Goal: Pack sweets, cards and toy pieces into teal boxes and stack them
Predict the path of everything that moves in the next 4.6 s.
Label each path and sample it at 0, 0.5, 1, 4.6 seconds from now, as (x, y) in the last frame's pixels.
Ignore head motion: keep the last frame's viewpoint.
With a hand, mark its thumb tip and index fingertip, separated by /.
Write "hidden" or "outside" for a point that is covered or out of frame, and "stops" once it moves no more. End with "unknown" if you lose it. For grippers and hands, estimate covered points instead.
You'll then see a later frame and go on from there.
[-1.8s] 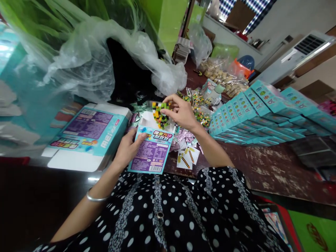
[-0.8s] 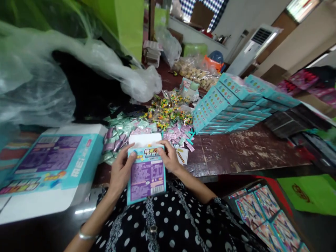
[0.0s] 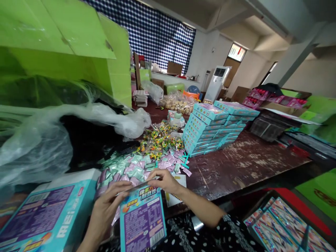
teal box with purple label: (45, 217) (45, 217) (45, 217) (122, 232)
left hand: (130, 190)/(131, 190) (139, 190)/(136, 191) (134, 191)/(134, 188) (126, 217)/(130, 198)
right hand: (145, 189)/(148, 182) (141, 197)/(138, 188) (144, 188)/(136, 188) (155, 236)/(147, 221)

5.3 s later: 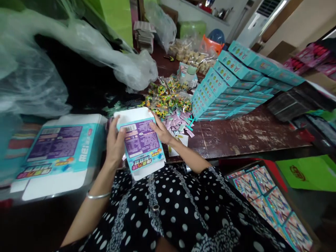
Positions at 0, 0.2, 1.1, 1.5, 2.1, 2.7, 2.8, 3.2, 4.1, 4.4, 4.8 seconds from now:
teal box with purple label: (141, 142) (146, 151) (146, 155) (146, 156) (126, 125) (112, 181) (114, 180) (116, 180) (141, 154) (130, 155) (133, 159)
white card with pickaxe picture: hidden hidden hidden hidden hidden (176, 146) (176, 146) (176, 147) (180, 156) stops
left hand: (127, 127)/(123, 122) (129, 130)/(132, 136) (134, 132)/(134, 133) (136, 142)/(137, 139) (101, 131)/(89, 125) (118, 157)/(116, 156) (118, 157)/(116, 157) (120, 157)/(119, 154) (139, 139)/(136, 137) (125, 140)/(123, 140) (131, 142)/(127, 143)
right hand: (148, 124)/(142, 120) (150, 126)/(151, 132) (142, 131)/(139, 134) (147, 140)/(138, 137) (163, 133)/(159, 125) (175, 149)/(176, 143) (182, 149)/(182, 141) (184, 146)/(183, 144) (167, 135)/(170, 136) (177, 160)/(177, 158) (173, 156)/(171, 150)

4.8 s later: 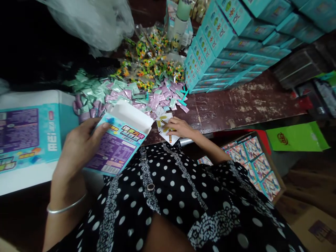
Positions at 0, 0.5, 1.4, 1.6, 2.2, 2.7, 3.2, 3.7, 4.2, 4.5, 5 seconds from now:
teal box with purple label: (117, 142) (117, 146) (110, 139) (90, 153) (119, 139) (118, 136) (108, 141) (107, 140) (105, 139) (104, 135) (110, 129)
teal plastic stick: hidden (181, 102) (185, 102) (183, 104) (180, 92) hidden hidden hidden hidden hidden hidden
black plastic grid plate: hidden hidden hidden hidden hidden hidden hidden hidden hidden (85, 16) (103, 93)
left hand: (108, 124)/(106, 125) (109, 126)/(107, 126) (76, 152)/(73, 129) (62, 173)/(44, 140) (112, 121)/(113, 127) (110, 116)/(114, 117) (94, 121)/(99, 123) (91, 120)/(98, 122) (84, 119)/(92, 121) (81, 116)/(88, 118) (84, 113)/(91, 110)
right hand: (165, 133)/(162, 128) (184, 105)/(181, 101) (182, 106)/(189, 106) (183, 109)/(186, 107) (168, 95)/(176, 100) (132, 110)/(136, 112) (142, 69)/(140, 70) (97, 54)/(105, 54) (104, 43)/(106, 44) outside/(109, 14) (105, 85)/(115, 86)

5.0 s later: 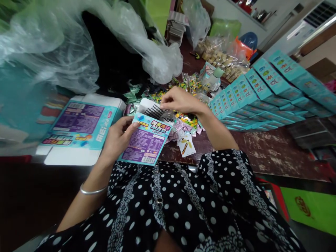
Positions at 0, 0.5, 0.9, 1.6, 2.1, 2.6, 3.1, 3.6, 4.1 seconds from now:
teal box with purple label: (146, 138) (153, 140) (155, 141) (156, 144) (159, 148) (159, 148) (160, 150) (162, 153) (163, 153)
black plastic grid plate: (155, 112) (159, 118) (161, 117) hidden hidden hidden hidden hidden hidden
clear bag of colourful toy pieces: (185, 119) (169, 114) (168, 110) (172, 124) hidden hidden hidden hidden hidden
left hand: (139, 122)/(139, 120) (149, 125)/(148, 122) (148, 124)/(147, 122) (153, 129)/(150, 125) (156, 130)/(153, 126) (152, 131)/(148, 120) (151, 129)/(149, 132) (153, 130)/(155, 132) (164, 129)/(163, 129)
right hand: (160, 108)/(164, 109) (152, 87)/(150, 88) (152, 82)/(151, 81) (161, 125)/(165, 127) (147, 123)/(165, 129) (162, 118)/(162, 117) (171, 135)/(171, 127) (173, 134)/(178, 135) (172, 132)/(164, 130)

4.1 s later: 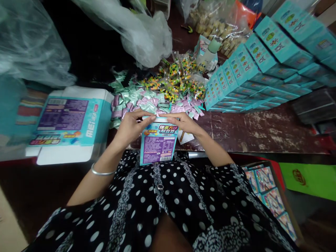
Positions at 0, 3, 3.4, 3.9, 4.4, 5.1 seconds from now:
teal box with purple label: (68, 122) (135, 152) (154, 140) (153, 121) (150, 135) (151, 140)
right hand: (165, 120)/(157, 119) (154, 144)/(145, 123) (171, 160)/(166, 150) (171, 105)/(172, 78) (160, 109)/(158, 117) (150, 120)/(144, 118)

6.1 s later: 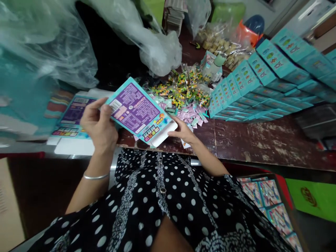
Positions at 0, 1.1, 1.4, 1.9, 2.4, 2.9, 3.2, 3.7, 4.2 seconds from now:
teal box with purple label: (139, 112) (130, 152) (137, 145) (136, 142) (135, 146) (135, 141) (136, 138) (149, 132) (147, 136)
white card with pickaxe picture: hidden (190, 145) (192, 123) hidden hidden hidden hidden hidden hidden
left hand: (112, 106)/(109, 101) (135, 135)/(130, 130) (138, 129)/(134, 127) (140, 126)/(136, 125) (138, 128)/(133, 130) unknown
right hand: (168, 131)/(165, 113) (192, 151)/(191, 152) (199, 126)/(198, 129) (172, 111)/(171, 111) (179, 116)/(171, 114) (178, 110)/(174, 110) (191, 81)/(190, 85) (161, 102)/(163, 104) (151, 87)/(146, 84)

